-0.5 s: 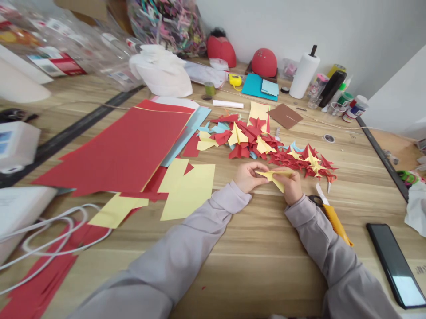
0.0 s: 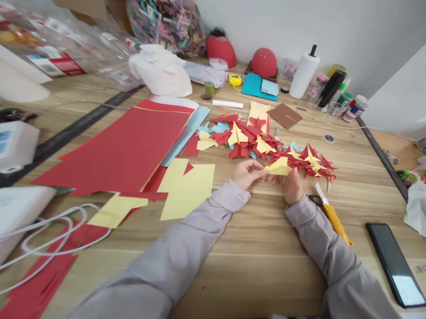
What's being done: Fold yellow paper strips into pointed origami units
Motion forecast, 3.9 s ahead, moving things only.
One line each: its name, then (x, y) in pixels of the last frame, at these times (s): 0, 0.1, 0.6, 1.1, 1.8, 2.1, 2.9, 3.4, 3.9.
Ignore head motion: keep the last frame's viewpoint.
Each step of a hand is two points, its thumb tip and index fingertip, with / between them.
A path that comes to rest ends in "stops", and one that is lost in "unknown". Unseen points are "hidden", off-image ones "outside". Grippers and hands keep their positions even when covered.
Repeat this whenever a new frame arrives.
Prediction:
right hand: (293, 167)/(273, 174) (281, 170)/(273, 173) (272, 170)/(273, 175) (270, 173)/(271, 174) (270, 172)/(271, 176) (269, 173)/(272, 179) (269, 173)/(271, 175) (270, 175)/(272, 179) (272, 171)/(272, 175)

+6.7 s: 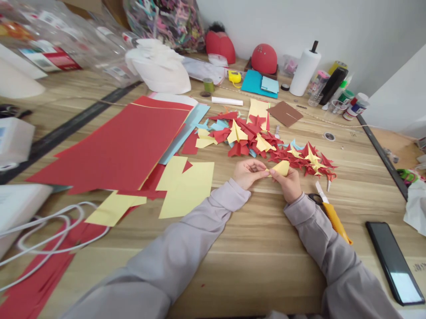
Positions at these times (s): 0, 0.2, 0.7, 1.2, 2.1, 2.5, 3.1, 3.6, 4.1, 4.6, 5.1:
folded yellow paper: (281, 168) (280, 168) (279, 168) (278, 170) (278, 172) (275, 176) (276, 178) (274, 172) (273, 169) stops
right hand: (269, 171)/(271, 174) (270, 170)/(271, 175) (269, 171)/(270, 174) (269, 173)/(271, 168) (268, 173)/(270, 173) (271, 170)/(272, 177) (286, 161)/(275, 175) (272, 169)/(271, 174) (265, 175)/(267, 177) (265, 175)/(266, 177) (268, 170)/(269, 174)

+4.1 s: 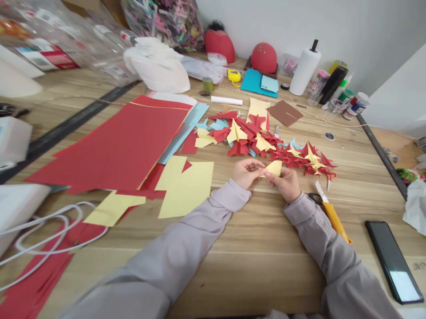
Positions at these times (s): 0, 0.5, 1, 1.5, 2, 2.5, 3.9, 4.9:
right hand: (265, 175)/(267, 177) (264, 174)/(266, 176) (268, 170)/(269, 174) (268, 170)/(270, 173) (268, 169)/(269, 174) (269, 170)/(268, 174) (269, 169)/(268, 173) (273, 167)/(275, 176)

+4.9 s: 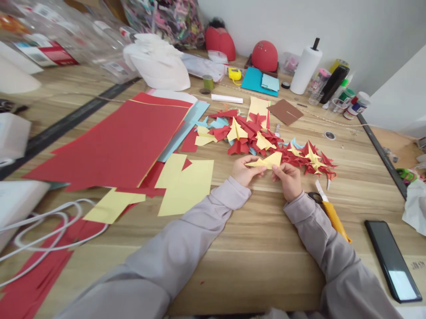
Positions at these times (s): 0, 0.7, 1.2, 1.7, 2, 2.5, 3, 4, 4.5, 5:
folded yellow paper: (269, 161) (273, 161) (275, 162) (278, 160) (281, 160) (278, 161) (276, 163) (273, 165) (278, 166) (281, 167)
left hand: (269, 167)/(262, 160) (271, 167)/(265, 159) (271, 168)/(264, 162) (269, 163)/(267, 158) (264, 159)/(261, 160) (270, 165)/(265, 154) (269, 166)/(265, 160) (270, 169)/(265, 164) stops
right hand: (273, 166)/(275, 175) (270, 167)/(271, 170) (270, 168)/(270, 172) (276, 164)/(275, 169) (278, 164)/(277, 168) (276, 164)/(276, 169) (274, 167)/(284, 151) (275, 166)/(277, 158) (271, 169)/(274, 169) (272, 167)/(273, 170)

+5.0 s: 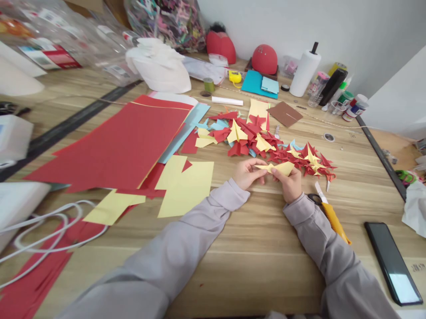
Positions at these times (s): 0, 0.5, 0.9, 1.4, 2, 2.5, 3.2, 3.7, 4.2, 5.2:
left hand: (272, 172)/(267, 167) (270, 173)/(267, 169) (269, 173)/(263, 171) (270, 174)/(265, 172) (269, 172)/(267, 169) (269, 170)/(267, 166) (266, 170)/(268, 167) (265, 168)/(268, 166) (261, 168)/(267, 165) (266, 169)/(266, 166)

